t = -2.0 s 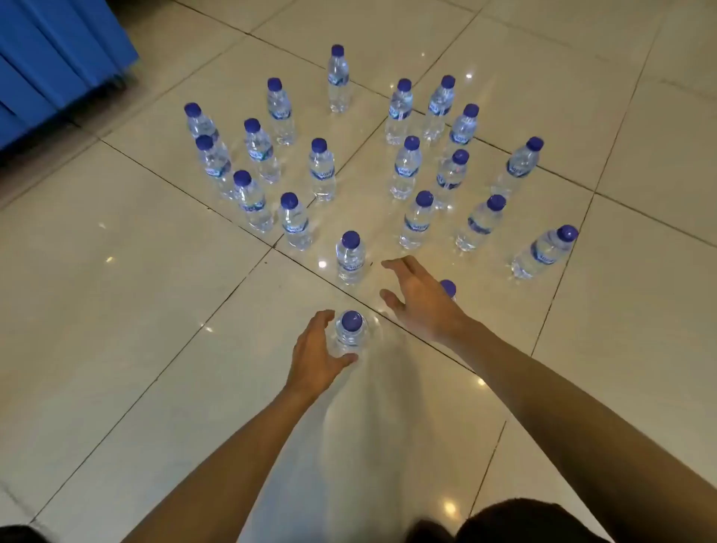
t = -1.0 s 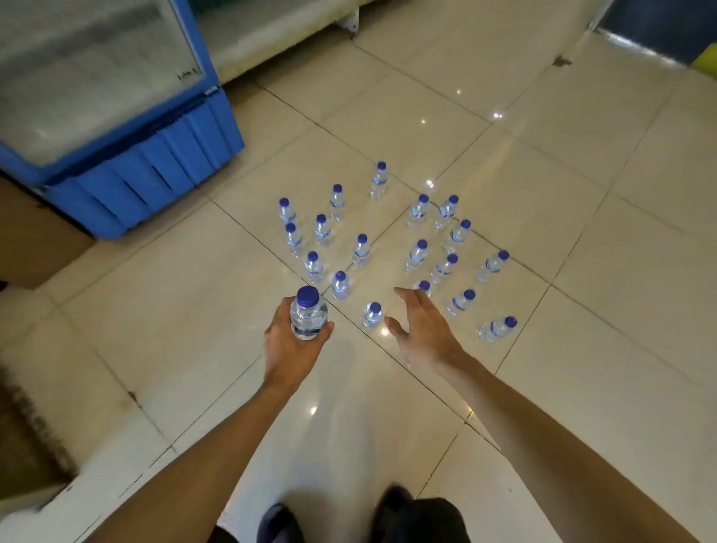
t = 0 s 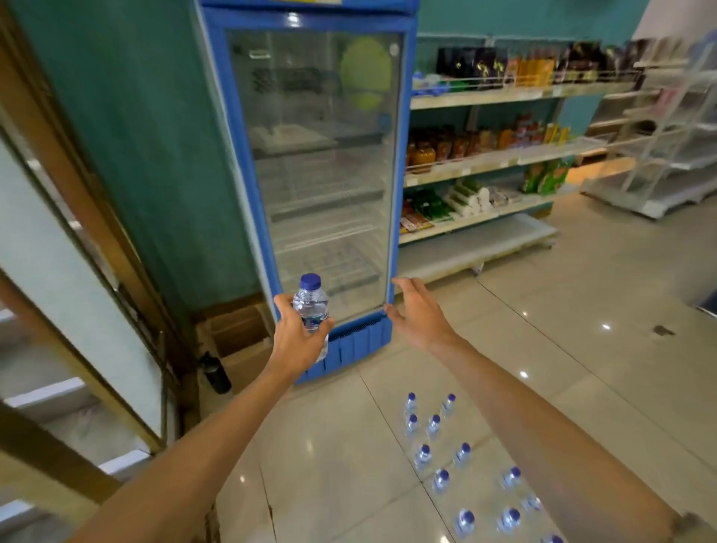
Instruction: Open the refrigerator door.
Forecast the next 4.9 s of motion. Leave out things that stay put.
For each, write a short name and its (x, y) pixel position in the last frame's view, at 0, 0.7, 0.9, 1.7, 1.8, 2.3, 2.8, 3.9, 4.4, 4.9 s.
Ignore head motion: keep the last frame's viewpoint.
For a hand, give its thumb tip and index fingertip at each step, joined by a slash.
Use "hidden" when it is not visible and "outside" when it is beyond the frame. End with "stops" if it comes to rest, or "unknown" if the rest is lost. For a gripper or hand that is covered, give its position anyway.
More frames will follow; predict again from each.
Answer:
blue-framed glass refrigerator door: (319, 185) (319, 185) (319, 185) (313, 168) (313, 168) (317, 167) (314, 162) (306, 159) (311, 162) (338, 182)
small water bottle with blue cap: (311, 311) (226, 167) (202, 157) (164, 147) (167, 147) (177, 147) (177, 146) (182, 161) (195, 163) (223, 176)
left hand: (332, 320)/(303, 304) (252, 170)/(216, 149) (226, 158)/(193, 139) (179, 144)/(158, 133) (182, 143)/(162, 133) (190, 145)/(173, 135) (191, 143)/(173, 135) (195, 160)/(178, 148) (209, 162)/(193, 151) (238, 176)/(222, 164)
right hand: (387, 304)/(394, 278) (303, 167)/(307, 143) (281, 163)/(283, 140) (245, 153)/(233, 140) (242, 154)/(231, 139) (248, 168)/(235, 138) (250, 176)/(241, 143) (239, 153)/(273, 122) (247, 157)/(280, 121) (295, 170)/(328, 139)

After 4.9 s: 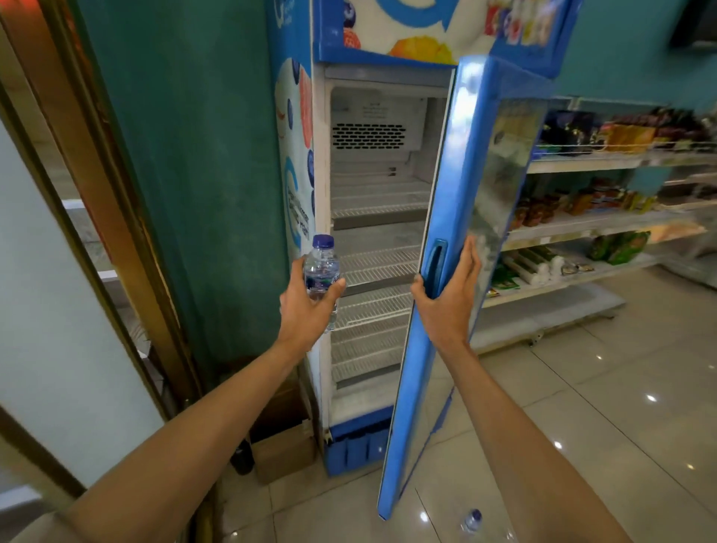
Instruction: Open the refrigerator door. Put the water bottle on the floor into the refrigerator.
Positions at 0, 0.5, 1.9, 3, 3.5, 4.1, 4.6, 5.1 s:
blue-framed glass refrigerator door: (470, 291) (520, 317) (596, 307) (613, 287) (606, 287) stops
small water bottle with blue cap: (322, 278) (400, 294) (554, 285) (580, 272) (571, 267) (466, 260) (394, 220) (373, 161)
left hand: (344, 281)/(321, 259) (427, 300)/(396, 271) (579, 294)/(555, 266) (606, 278)/(572, 256) (597, 275)/(567, 252) (487, 261)/(461, 243) (413, 219)/(388, 205) (388, 161)/(364, 148)
right hand: (419, 275)/(473, 240) (529, 304)/(583, 278) outside outside outside (529, 305)/(532, 293) (441, 249)/(443, 238) (405, 189)/(405, 178)

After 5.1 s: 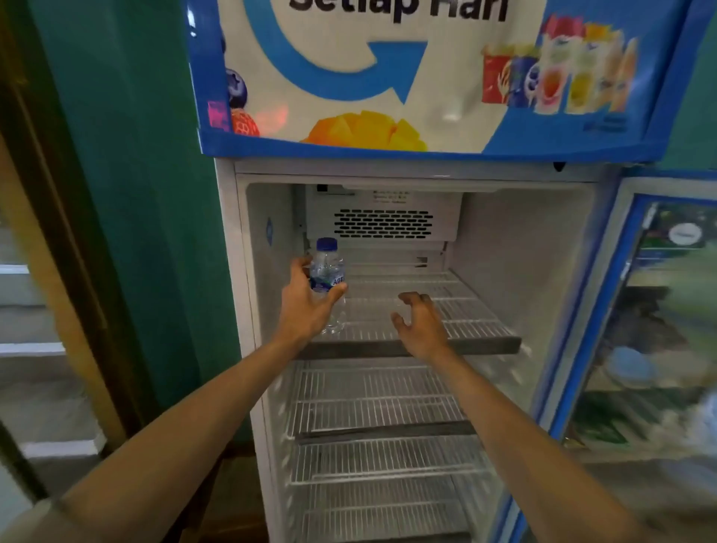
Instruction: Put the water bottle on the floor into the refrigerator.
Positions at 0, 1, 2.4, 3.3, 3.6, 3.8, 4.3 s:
small water bottle with blue cap: (327, 282) (326, 291) (325, 274) (315, 255) stops
left hand: (347, 284)/(319, 261) (336, 296)/(322, 282) (328, 353)/(314, 330) (328, 353)/(312, 319) stops
right hand: (395, 315)/(401, 297) (360, 312)/(363, 300) (318, 292)/(325, 272) (308, 268)/(321, 254) (307, 278)/(320, 264) stops

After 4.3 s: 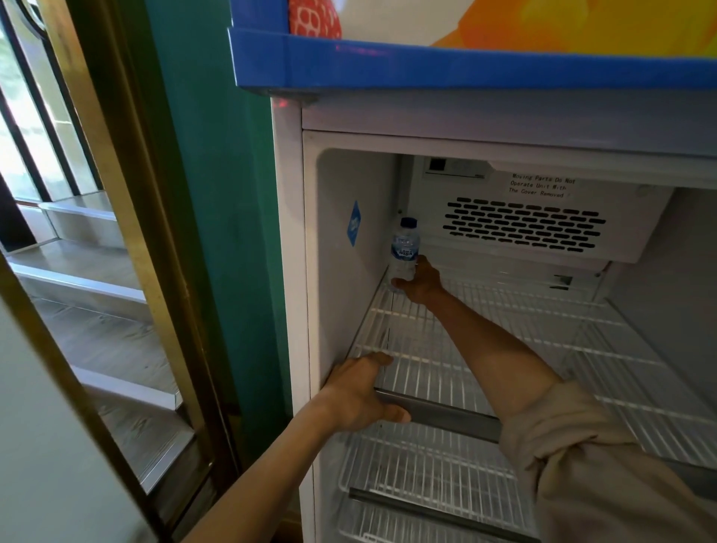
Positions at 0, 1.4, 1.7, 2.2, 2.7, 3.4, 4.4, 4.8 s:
left hand: (408, 415)/(394, 354) (372, 526)/(377, 476) outside unknown
right hand: (389, 282)/(411, 261) (487, 533)/(522, 487) outside unknown

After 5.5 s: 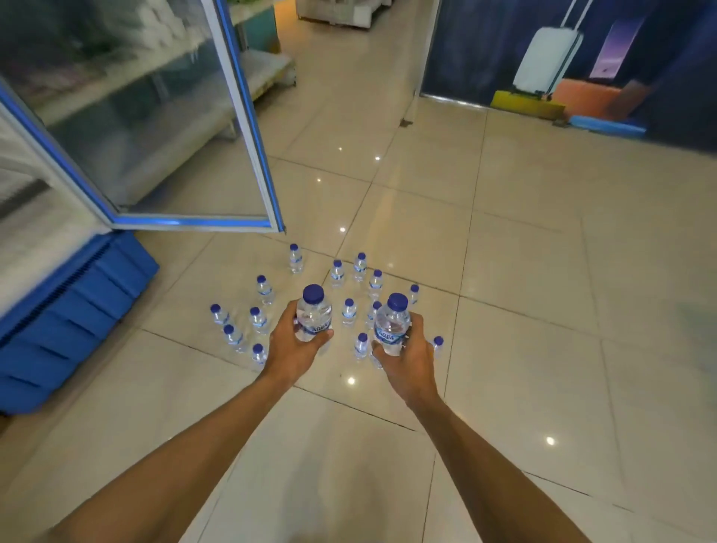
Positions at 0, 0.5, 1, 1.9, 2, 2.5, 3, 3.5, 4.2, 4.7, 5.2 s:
small water bottle with blue cap: (314, 313) outside hidden hidden hidden hidden hidden hidden hidden hidden hidden
small water bottle with blue cap: (391, 324) outside hidden hidden hidden hidden outside outside outside outside outside
left hand: (333, 333)/(314, 302) outside unknown
right hand: (373, 345)/(395, 319) (226, 47)/outside unknown

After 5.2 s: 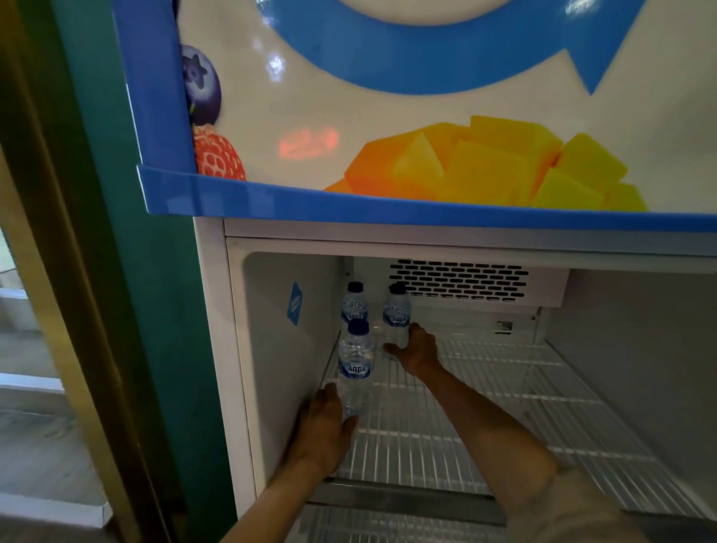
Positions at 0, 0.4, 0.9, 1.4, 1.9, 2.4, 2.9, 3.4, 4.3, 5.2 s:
small water bottle with blue cap: (355, 365) (355, 365) (355, 365) (356, 366) (347, 340) (347, 335) (349, 335) (346, 339) (352, 339) (352, 339)
left hand: (356, 409)/(336, 381) (352, 404)/(332, 376) (352, 405)/(338, 380) (359, 426)/(342, 420) (358, 422)/(343, 434) (359, 421)/(342, 443) (358, 420)/(340, 445) (357, 420)/(338, 446) (347, 467)/(345, 435) unknown
right hand: (382, 348)/(401, 337) (384, 346)/(406, 332) (388, 343)/(425, 320) (348, 390)/(357, 360) (338, 361)/(351, 335) (340, 380)/(352, 354) (344, 374)/(353, 349) (341, 381)/(351, 356) (427, 430)/(448, 396) unknown

